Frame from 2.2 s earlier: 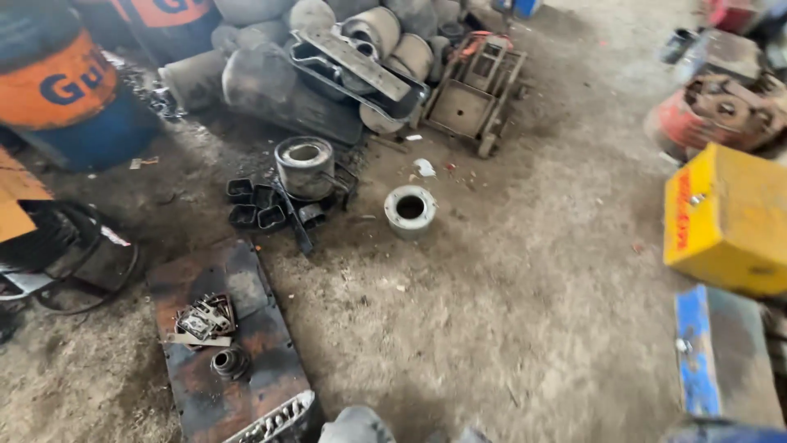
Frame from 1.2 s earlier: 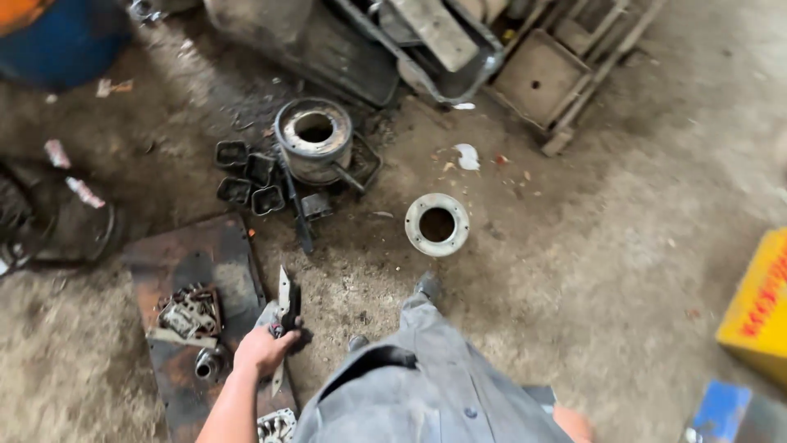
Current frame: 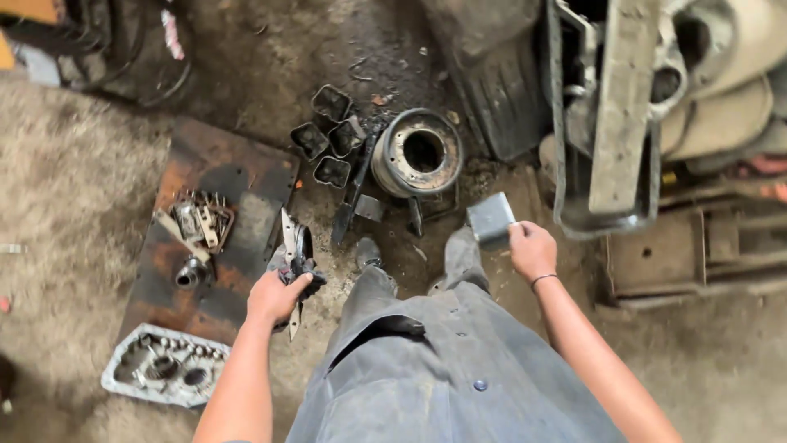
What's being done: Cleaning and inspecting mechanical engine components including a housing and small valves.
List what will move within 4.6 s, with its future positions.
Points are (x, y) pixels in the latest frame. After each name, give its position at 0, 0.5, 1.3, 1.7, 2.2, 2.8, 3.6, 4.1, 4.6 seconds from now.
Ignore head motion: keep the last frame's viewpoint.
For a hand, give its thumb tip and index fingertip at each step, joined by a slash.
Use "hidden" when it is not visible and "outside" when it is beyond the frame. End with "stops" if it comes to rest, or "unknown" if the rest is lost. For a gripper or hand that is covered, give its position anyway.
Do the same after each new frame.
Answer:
light grey square metal container: (491, 219) (429, 216) (365, 180) (365, 198) stops
aluminium ring seal housing: (294, 266) (310, 273) (313, 220) (308, 212) (314, 210) (346, 233) (301, 267) (324, 269) (329, 260)
dirty grey and red rag: (301, 273) (324, 279) (326, 214) (321, 206) (325, 202) (363, 231) (315, 264) (322, 279) (311, 275)
large rusty metal drum with centre hole: (418, 153) (418, 153) (418, 153) (418, 153) (421, 179) (417, 192) (417, 168) stops
bent metal pipe with flange: (425, 215) (425, 215) (425, 215) (425, 215) (425, 215) (425, 215) (419, 231) (421, 228) (412, 241)
left hand: (311, 278)/(296, 278) (331, 275)/(313, 290) (315, 215)/(312, 213) (307, 197)/(307, 197) (309, 209)/(312, 204) (344, 242)/(347, 232) (309, 263)/(302, 272) (315, 276)/(318, 280) (309, 277)/(308, 280)
right hand: (513, 225)/(514, 229) (439, 205)/(443, 206) (376, 201)/(378, 197) (395, 209)/(393, 203) (407, 205)/(406, 198) (405, 200)/(406, 187) (412, 219)/(416, 213) (411, 222)/(420, 218) (414, 222)/(417, 227)

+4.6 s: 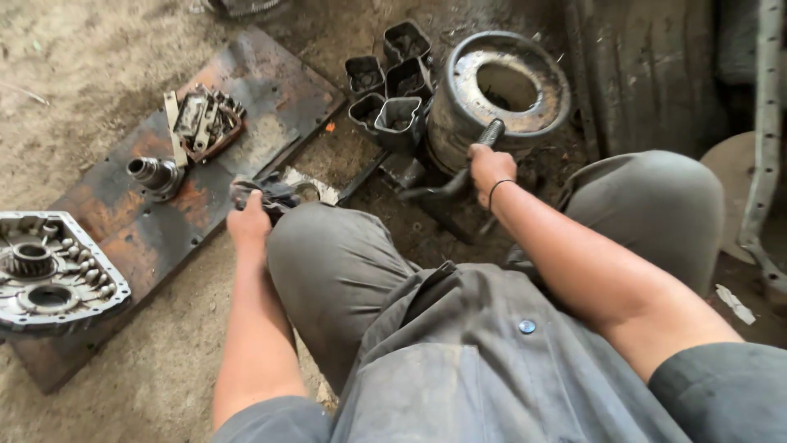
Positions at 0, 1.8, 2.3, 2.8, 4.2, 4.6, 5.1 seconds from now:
dirty grey and red rag: (264, 196) hidden hidden (470, 126) (442, 151) stops
bent metal pipe with flange: (453, 187) hidden hidden (530, 103) (545, 189) (549, 193) (544, 176)
flat metal scraper blade: hidden hidden hidden hidden (465, 278) (470, 275) (610, 69)

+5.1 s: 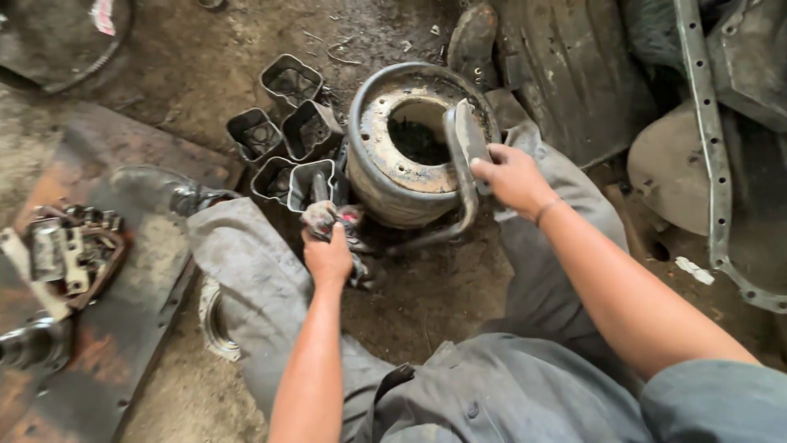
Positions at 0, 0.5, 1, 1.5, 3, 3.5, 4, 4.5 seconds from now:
dirty grey and red rag: (337, 234) (356, 297) (339, 255) (329, 260) (338, 260) (328, 263) (337, 267) (343, 269)
bent metal pipe with flange: (449, 231) (389, 263) (368, 252) (389, 317) (394, 319) (387, 315) (394, 328) (394, 328)
flat metal scraper blade: (471, 138) (339, 279) (348, 286) (369, 289) (377, 238) (377, 247) (367, 255) (373, 247)
left hand: (339, 223)/(317, 221) (359, 265)/(353, 265) (319, 245)/(344, 235) (344, 280)/(339, 246) (351, 271)/(348, 250) (344, 264)/(347, 254) (362, 278)/(357, 248) (326, 259)/(344, 250)
right hand: (467, 171)/(468, 170) (384, 282)/(381, 261) (377, 297)/(378, 282) (407, 300)/(400, 286) (386, 259)/(382, 243) (387, 268)/(386, 250) (377, 274)/(378, 252) (381, 266)/(386, 245)

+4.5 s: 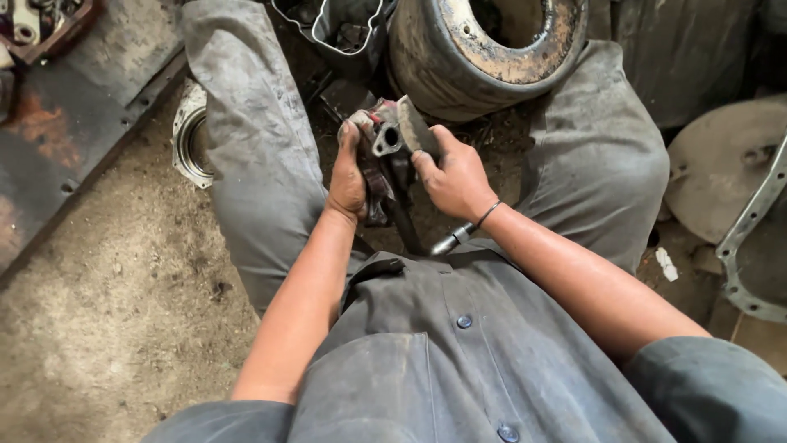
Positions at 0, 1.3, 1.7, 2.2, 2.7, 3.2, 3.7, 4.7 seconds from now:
dirty grey and red rag: (370, 145) (372, 132) (374, 130) (371, 126) (371, 125) (370, 123) (370, 125) (364, 127)
flat metal scraper blade: (416, 128) (399, 140) (404, 129) (405, 132) (398, 154) (395, 147) (394, 141) (408, 119)
left hand: (355, 127)/(377, 124) (371, 122)/(395, 119) (371, 125)/(393, 123) (368, 120)/(392, 120) (369, 118)/(395, 120) (369, 116)/(394, 115) (370, 121)/(393, 116) (364, 117)/(386, 117)
right hand: (416, 153)/(426, 133) (408, 161)/(421, 145) (412, 156)/(427, 146) (413, 157)/(427, 147) (403, 175)/(409, 146) (408, 160)/(418, 141) (405, 159)/(418, 147) (406, 150)/(418, 142)

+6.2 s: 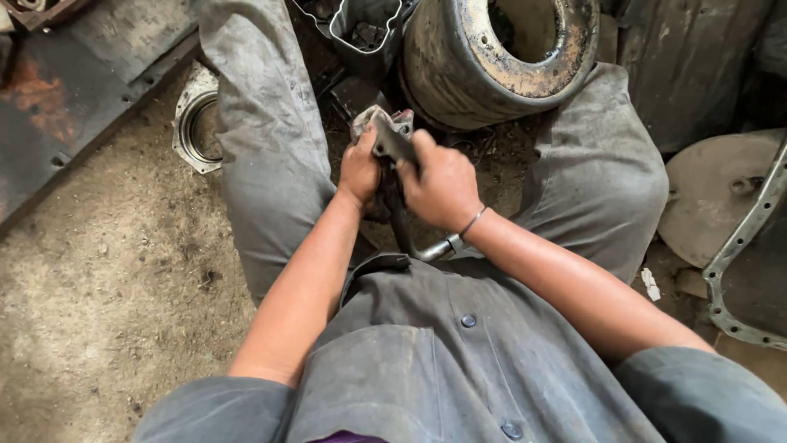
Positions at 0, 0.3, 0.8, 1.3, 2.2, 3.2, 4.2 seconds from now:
dirty grey and red rag: (370, 124) (366, 124) (367, 119) (367, 117) (367, 120) (357, 101) (346, 125)
bent metal pipe with flange: (401, 229) (401, 228) (400, 224) (399, 221) (402, 215) (378, 193) (392, 213)
flat metal scraper blade: (393, 139) (404, 119) (406, 116) (404, 137) (411, 132) (416, 138) (393, 149)
left hand: (371, 121)/(395, 121) (371, 120)/(392, 116) (373, 115)/(395, 123) (372, 111)/(394, 113) (374, 125)/(384, 114) (339, 74)/(364, 74) (340, 111)/(348, 95)

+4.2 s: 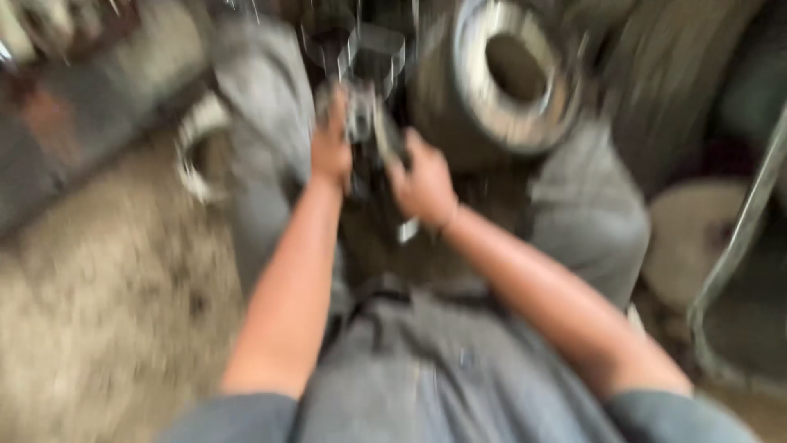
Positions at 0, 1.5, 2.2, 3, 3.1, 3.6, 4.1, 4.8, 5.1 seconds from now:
flat metal scraper blade: (387, 135) (376, 132) (381, 120) (376, 126) (386, 112) (376, 112) (371, 118) (394, 98) (389, 104)
left hand: (341, 95)/(350, 84) (340, 91)/(364, 96) (344, 95)/(363, 101) (347, 99)/(369, 109) (349, 101)/(368, 108) (351, 113)/(363, 111) stops
right hand: (390, 150)/(400, 130) (383, 153)/(395, 140) (383, 147)/(395, 136) (383, 145)/(398, 138) (384, 140)/(399, 133) (384, 136)/(397, 128) (385, 134)/(398, 125) (391, 127)/(403, 124) (391, 124)/(402, 123)

